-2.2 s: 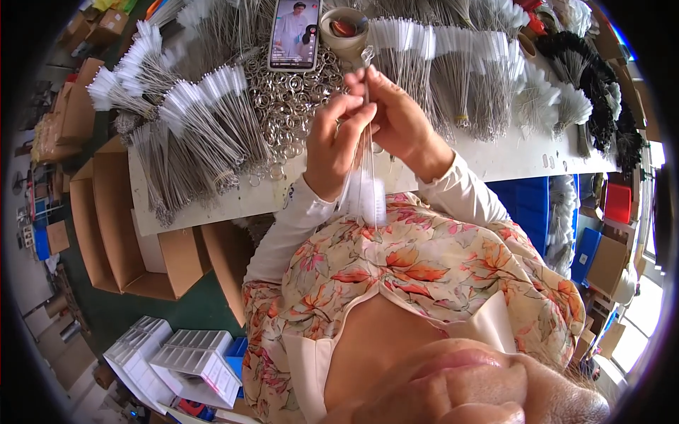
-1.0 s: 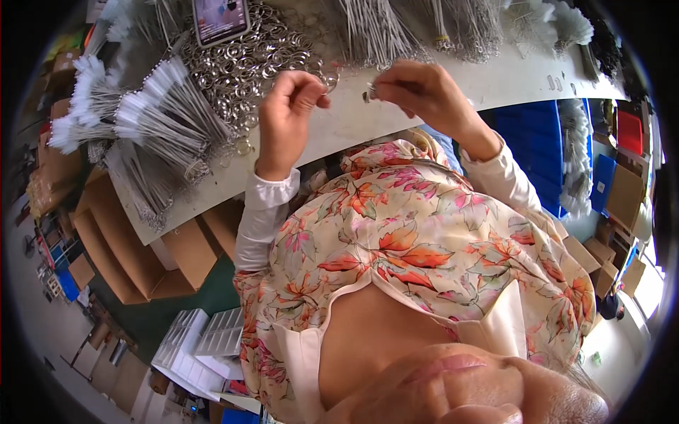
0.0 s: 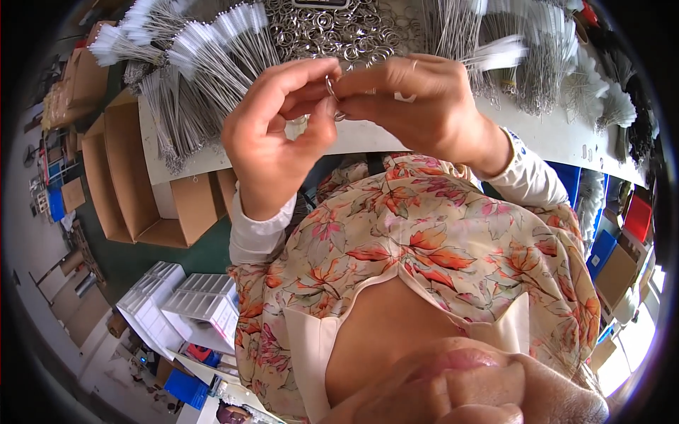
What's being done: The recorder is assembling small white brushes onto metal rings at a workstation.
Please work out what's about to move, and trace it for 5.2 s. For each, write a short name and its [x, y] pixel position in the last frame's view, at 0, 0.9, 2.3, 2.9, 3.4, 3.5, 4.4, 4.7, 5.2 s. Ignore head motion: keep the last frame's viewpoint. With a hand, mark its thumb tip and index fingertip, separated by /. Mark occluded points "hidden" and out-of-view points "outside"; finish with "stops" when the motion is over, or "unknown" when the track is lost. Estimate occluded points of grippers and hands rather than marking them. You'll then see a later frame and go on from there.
bunch of white wire brushes: [467, 64] [332, 92] [400, 116] stops
metal ring: [331, 88] [316, 76] hidden [337, 128] [337, 128] [337, 128] hidden hidden hidden
bunch of small white wire brushes: hidden hidden hidden [130, 108] [119, 119] [127, 120] [374, 14] [372, 134] [493, 91]
left hand: [332, 98]/[330, 66] [308, 84]/[312, 57] [171, 119]/[167, 122] [149, 118]/[149, 121] [126, 129]/[131, 117] [135, 134]/[144, 121] [399, 44]/[398, 19] [398, 48]/[394, 32] [454, 135]/[427, 12]
right hand: [362, 111]/[350, 96] [341, 99]/[338, 97] [601, 41]/[589, 27] [533, 52]/[534, 52] [617, 101]/[618, 105] [594, 90]/[595, 98] [390, 60]/[363, 33] [435, 20]/[398, 14] [415, 89]/[404, 80]

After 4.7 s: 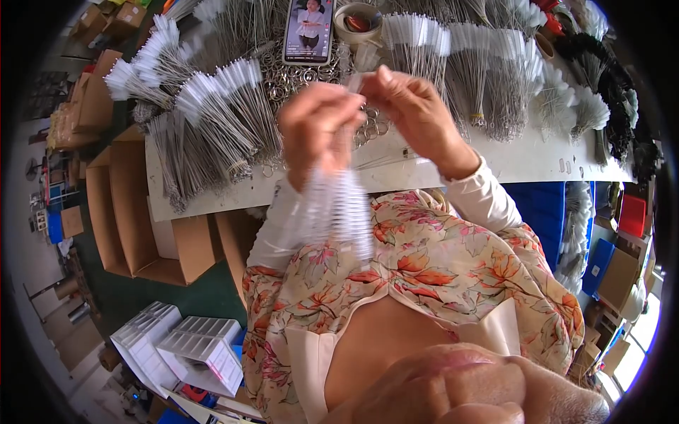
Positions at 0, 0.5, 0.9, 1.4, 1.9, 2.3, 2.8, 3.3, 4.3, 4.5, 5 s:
bunch of white wire brushes: [380, 160] [380, 160] [380, 160] [380, 160] [420, 150] [360, 141] [341, 135] [335, 123] [280, 148] [265, 160] [247, 215]
metal ring: hidden hidden hidden [321, 171] [326, 155] [328, 129] [312, 101] [326, 95] [257, 129] [237, 128] hidden
bunch of small white wire brushes: [339, 180] [445, 129] [392, 177] [466, 163] [358, 159] [359, 120] [328, 123] [351, 120] [282, 157] [262, 160] [236, 203]
left hand: [357, 105]/[351, 93] [407, 174]/[377, 71] [393, 184]/[378, 163] [321, 172]/[314, 176] [316, 155]/[323, 147] [324, 142]/[321, 108] [301, 109]/[306, 75] [314, 95]/[322, 97] [223, 135]/[254, 115] [209, 136]/[232, 122] [184, 169]/[211, 162]
right hand: [386, 76]/[358, 74] [375, 138]/[367, 131] [401, 178]/[399, 180] [440, 162]/[431, 156] [358, 167]/[355, 165] [363, 123]/[350, 131] [331, 116]/[328, 114] [357, 116]/[347, 119] [292, 148]/[286, 140] [268, 158]/[262, 145] [194, 166]/[198, 173]

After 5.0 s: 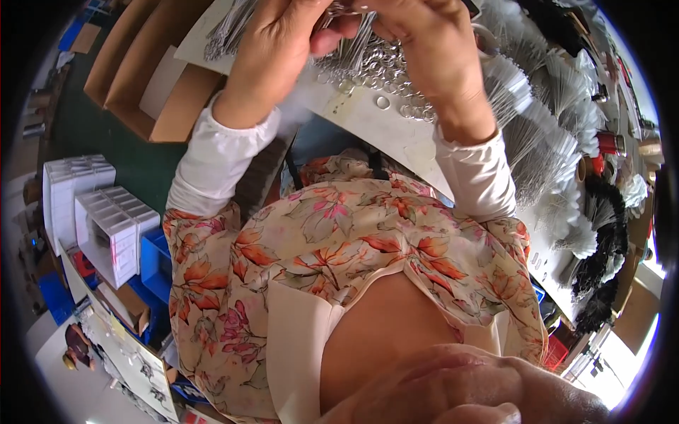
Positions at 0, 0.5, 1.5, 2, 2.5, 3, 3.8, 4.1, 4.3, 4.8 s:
bunch of white wire brushes: [313, 79] [245, 151] hidden hidden hidden hidden hidden hidden hidden hidden
bunch of small white wire brushes: [350, 48] [250, 153] hidden hidden hidden hidden hidden hidden hidden hidden
left hand: outside/[364, 4] [286, 144]/[287, 134] outside outside outside outside outside outside unknown
right hand: outside [406, 94]/[395, 94] [545, 57]/[536, 53] [495, 14]/[503, 14] [527, 30]/[521, 29] [528, 18]/[524, 21] [508, 42]/[512, 45] [508, 5]/[504, 13] [540, 16]/[536, 19] [510, 51]/[513, 53]

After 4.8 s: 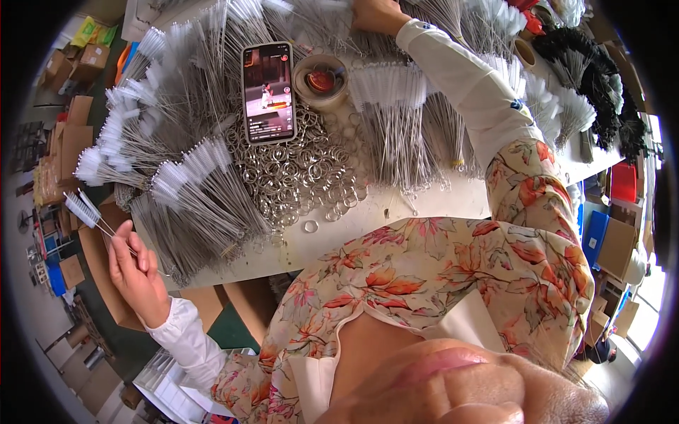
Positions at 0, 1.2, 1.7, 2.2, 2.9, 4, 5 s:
bunch of white wire brushes: [111, 233] [113, 264] [125, 261] [147, 256] [367, 217] [495, 181] [414, 200]
left hand: [114, 239]/[125, 217] [126, 266]/[132, 247] [134, 268]/[143, 250] [171, 269]/[181, 253] [377, 200]/[375, 196] [327, 227]/[323, 221] [335, 212]/[339, 200]
right hand: [358, 18]/[362, 14] outside [496, 19]/[503, 22] unknown

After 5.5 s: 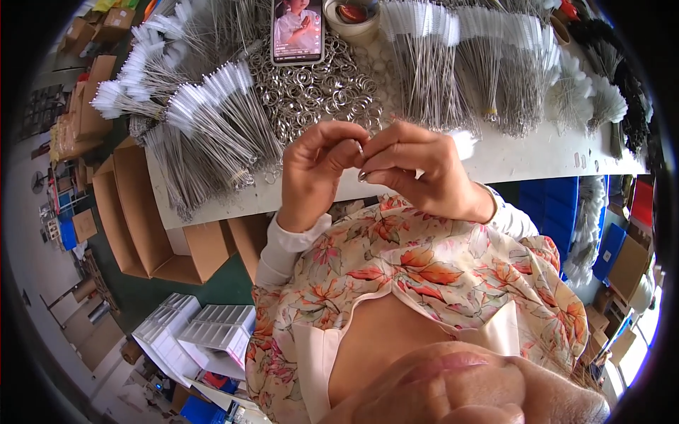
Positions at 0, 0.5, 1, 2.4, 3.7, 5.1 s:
bunch of white wire brushes: [446, 149] [458, 116] [342, 137] [411, 168] stops
metal ring: [359, 148] [339, 146] [334, 125] hidden [324, 186] hidden
bunch of small white wire brushes: hidden hidden hidden hidden [119, 190] [445, 117]
left hand: [353, 147]/[358, 132] [343, 160]/[342, 131] [331, 149]/[324, 125] [150, 153]/[147, 152] [136, 192]/[136, 182] [396, 154]/[367, 91]
right hand: [375, 176]/[371, 169] [367, 171]/[363, 163] [343, 144]/[342, 150] [443, 41]/[441, 39] [594, 97]/[594, 100] [445, 87]/[427, 91]

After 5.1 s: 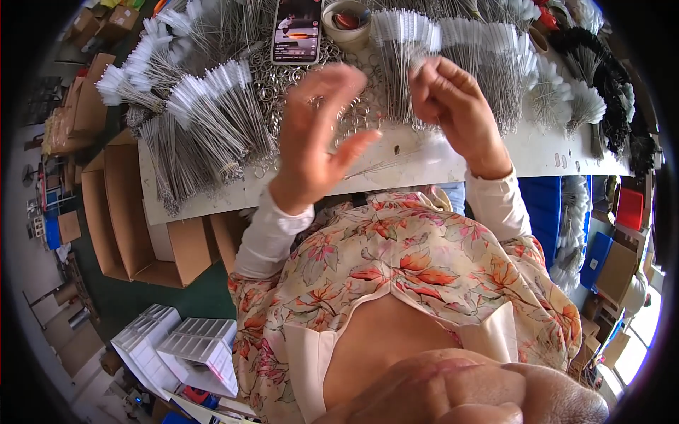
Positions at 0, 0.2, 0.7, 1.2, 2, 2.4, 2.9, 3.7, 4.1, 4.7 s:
bunch of white wire brushes: [393, 163] [393, 163] [393, 163] [396, 155] [372, 139] [366, 143] [352, 142] [308, 171] [266, 268] hidden
metal ring: hidden hidden hidden [330, 163] [350, 128] [335, 115] [318, 110] [301, 96] [275, 207] hidden
bunch of small white wire brushes: [426, 106] [446, 139] [476, 157] [438, 163] [379, 119] [360, 130] [356, 135] [306, 169] [262, 278] hidden
left hand: [382, 140]/[358, 76] [416, 190]/[396, 76] [378, 163]/[371, 146] [337, 167]/[332, 169] [352, 132]/[355, 101] [335, 119]/[344, 91] [317, 104]/[329, 108] [266, 142]/[292, 133] [256, 232]/[260, 234] [292, 209]/[290, 200]
right hand: [426, 79]/[410, 83] [383, 143]/[371, 142] [443, 161]/[438, 159] [382, 173]/[381, 169] [385, 123]/[372, 133] [362, 128]/[357, 126] [364, 132]/[356, 130] [314, 155]/[308, 143] [340, 159]/[334, 152] [343, 169]/[339, 164]

